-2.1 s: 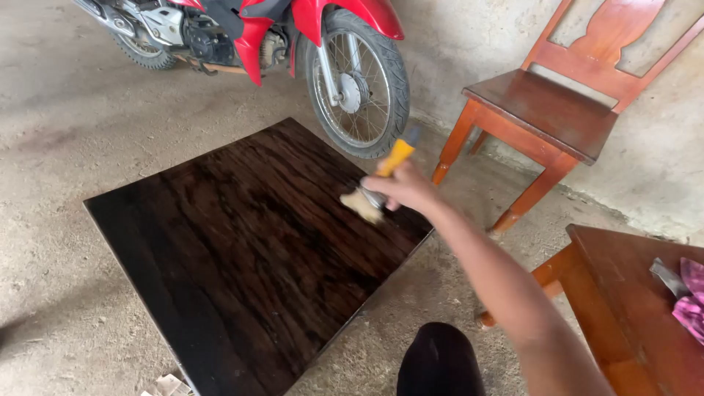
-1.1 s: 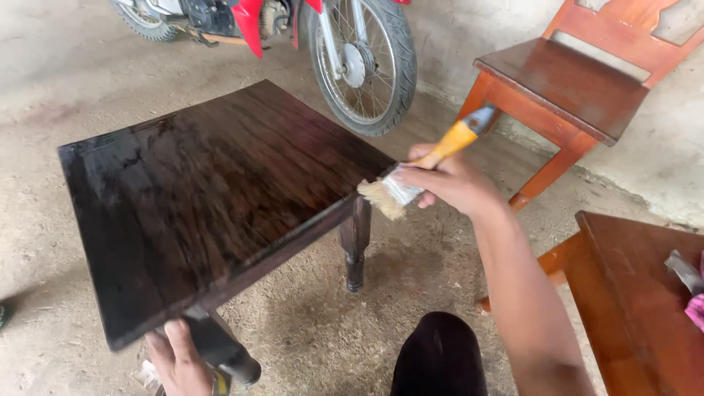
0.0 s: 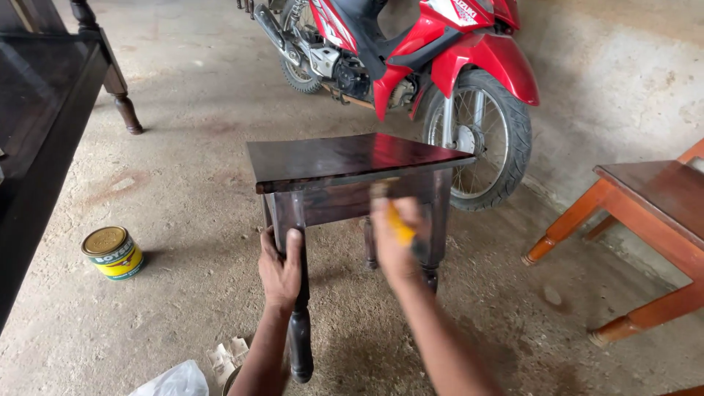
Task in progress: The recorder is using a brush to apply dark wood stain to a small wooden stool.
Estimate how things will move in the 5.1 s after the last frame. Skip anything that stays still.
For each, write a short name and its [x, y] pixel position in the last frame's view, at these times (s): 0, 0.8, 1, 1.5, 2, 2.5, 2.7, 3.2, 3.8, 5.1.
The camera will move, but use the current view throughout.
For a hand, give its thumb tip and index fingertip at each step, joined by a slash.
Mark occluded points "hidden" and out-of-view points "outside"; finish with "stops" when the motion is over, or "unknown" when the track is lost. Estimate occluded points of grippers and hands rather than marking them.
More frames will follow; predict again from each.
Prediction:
yellow-handled paintbrush: [399, 223] [382, 221] [345, 229] [415, 219] [331, 224] [319, 213] [336, 207] [380, 222] [502, 195] [321, 246]
small dark wooden stool: [347, 198] [355, 197] [356, 195] [358, 195] [351, 191] [360, 190] [359, 183] [354, 196] [352, 195] [346, 191]
left hand: [289, 233]/[278, 232] [318, 261]/[288, 247] [317, 262]/[291, 250] [319, 265]/[289, 246] [312, 266]/[286, 251] [316, 266]/[288, 249] [316, 266]/[288, 249] [317, 269]/[289, 252] [315, 267]/[287, 252] [312, 269]/[283, 254]
right hand: [377, 201]/[379, 214] [362, 207]/[366, 221] [330, 220]/[339, 230] [400, 197]/[403, 211] [303, 217]/[314, 224] [300, 197]/[314, 210] [317, 196]/[328, 209] [371, 200]/[377, 217] [481, 179]/[482, 186] [303, 246]/[319, 243]

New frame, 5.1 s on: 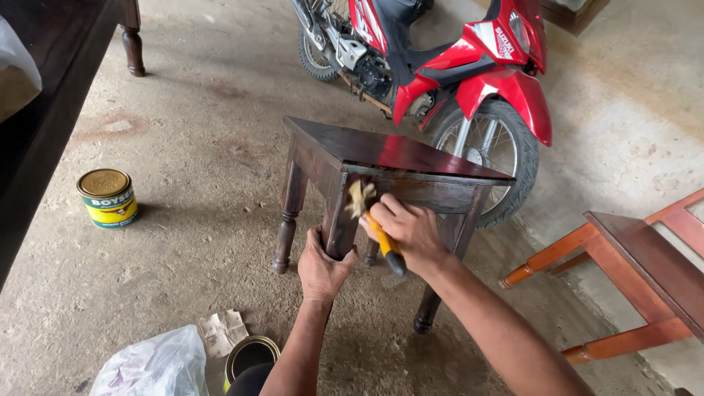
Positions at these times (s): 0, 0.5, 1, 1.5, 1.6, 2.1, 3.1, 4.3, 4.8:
yellow-handled paintbrush: [376, 229] [378, 228] [377, 227] [365, 261] [377, 240] [371, 262] [389, 225] [341, 229] [355, 209]
left hand: [353, 249]/[326, 231] [349, 253]/[321, 230] [345, 254]/[321, 234] [349, 250]/[323, 234] [348, 250]/[323, 231] [350, 248]/[325, 228] [347, 254]/[322, 235] [335, 272]/[316, 262] [330, 274]/[310, 262]
right hand: [359, 225]/[375, 226] [361, 219]/[376, 223] [365, 212]/[379, 215] [353, 248]/[364, 249] [363, 231]/[377, 231] [358, 240]/[371, 243] [371, 212]/[379, 223] [328, 233]/[346, 234] [349, 188]/[358, 193]

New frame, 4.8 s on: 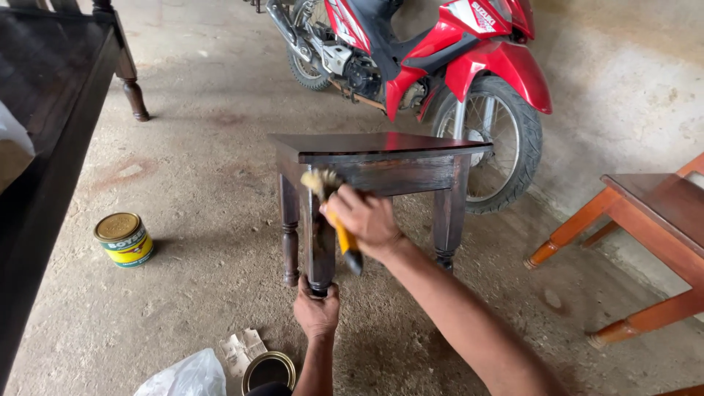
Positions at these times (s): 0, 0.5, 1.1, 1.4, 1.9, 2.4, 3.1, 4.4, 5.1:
yellow-handled paintbrush: [337, 220] [484, 201] [500, 216] [503, 218] [492, 268] [492, 243] [489, 253] [491, 264] [488, 234]
small dark wooden stool: [372, 174] [378, 188] [371, 193] [368, 195] [366, 194] [365, 194] [369, 199] [369, 198] [374, 201]
left hand: [332, 284]/[312, 275] [335, 288]/[314, 276] [333, 293]/[315, 283] [330, 301]/[317, 290] [329, 298]/[316, 295] [330, 298]/[318, 297] [330, 299]/[319, 298] [331, 301]/[320, 300] [332, 304]/[321, 304]
right hand: [328, 200]/[338, 204] [468, 186]/[467, 194] [479, 200]/[480, 205] [493, 191]/[494, 198] [484, 243]/[484, 252] [480, 226]/[483, 233] [476, 233]/[477, 240] [476, 243]/[477, 250] [470, 215]/[473, 220]

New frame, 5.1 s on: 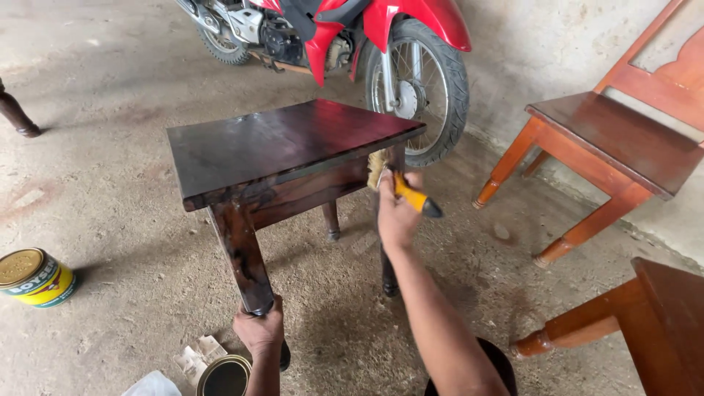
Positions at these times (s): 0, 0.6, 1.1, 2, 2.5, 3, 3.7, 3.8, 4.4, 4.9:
yellow-handled paintbrush: [403, 189] [423, 169] [306, 240] [372, 195] [383, 188] [386, 198] [384, 219] [383, 221] [368, 234] [371, 231]
small dark wooden stool: [297, 178] [294, 178] [290, 171] [293, 166] [288, 167] stops
left hand: [276, 294]/[265, 297] [274, 293]/[268, 295] [273, 289]/[264, 293] [270, 286]/[259, 287] stops
right hand: [381, 174]/[386, 179] [399, 159]/[403, 166] [290, 222]/[304, 229] [364, 185]/[373, 195] [373, 180]/[379, 191] [372, 185]/[380, 197] [377, 213]/[385, 211] [369, 215]/[380, 215] [368, 230]/[375, 224] [369, 225]/[378, 228]

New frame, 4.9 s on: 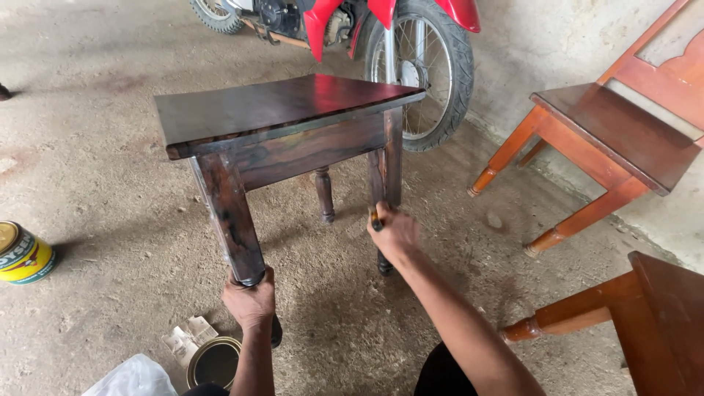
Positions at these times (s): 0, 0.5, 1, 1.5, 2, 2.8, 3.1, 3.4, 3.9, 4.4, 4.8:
yellow-handled paintbrush: [374, 217] [378, 220] [321, 205] [305, 197] [345, 240] [375, 215] [379, 183] [374, 230] [373, 231] [439, 215] [441, 222]
small dark wooden stool: [292, 143] [299, 145] [304, 148] [308, 144] [306, 147] [295, 146] [292, 147] [291, 148] [290, 146] [302, 151] [306, 161]
left hand: [266, 266]/[253, 266] [269, 266]/[258, 265] [269, 269]/[260, 271] [274, 268]/[260, 270] [275, 268]/[266, 269] [273, 269]/[261, 268] [273, 268]/[259, 268] [271, 270]/[259, 268] [270, 270]/[261, 270] [276, 275]/[267, 275] [283, 290]/[274, 283]
right hand: [373, 210]/[381, 214] [365, 215]/[380, 220] [296, 189]/[296, 201] [286, 191]/[284, 199] [322, 235]/[328, 240] [373, 198]/[382, 207] [374, 176]/[382, 187] [372, 211]/[379, 219] [374, 221]/[379, 225] [422, 202]/[427, 206] [427, 205]/[431, 212]

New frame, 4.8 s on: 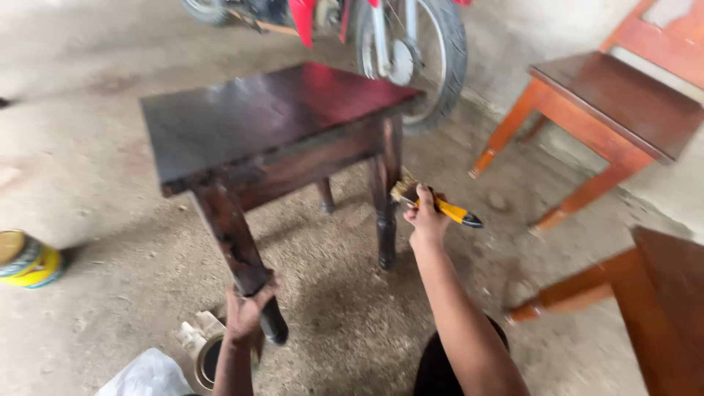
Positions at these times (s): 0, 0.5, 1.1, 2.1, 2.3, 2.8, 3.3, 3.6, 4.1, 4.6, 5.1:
yellow-handled paintbrush: [437, 205] [464, 209] [492, 206] [554, 229] [426, 292] [447, 266] [340, 284] [378, 286] [376, 281] [389, 287] [297, 264]
small dark wooden stool: [288, 148] [329, 173] [341, 185] [379, 157] [389, 161] stops
left hand: [277, 279]/[269, 272] [317, 311]/[304, 291] [355, 310]/[334, 298] [409, 289]/[400, 283] [333, 289]/[332, 295] [230, 240]/[232, 236] [108, 216]/[132, 214] [129, 202]/[150, 201] [123, 207]/[152, 197] [70, 213]/[93, 208] [55, 216]/[76, 212]
right hand: [421, 188]/[426, 194] [441, 188]/[441, 193] [470, 184]/[466, 188] [537, 205]/[539, 205] [424, 284]/[428, 278] [418, 243]/[433, 239] [333, 254]/[333, 254] [366, 259]/[369, 256] [410, 266]/[407, 253] [373, 252]/[384, 254] [281, 235]/[290, 241]

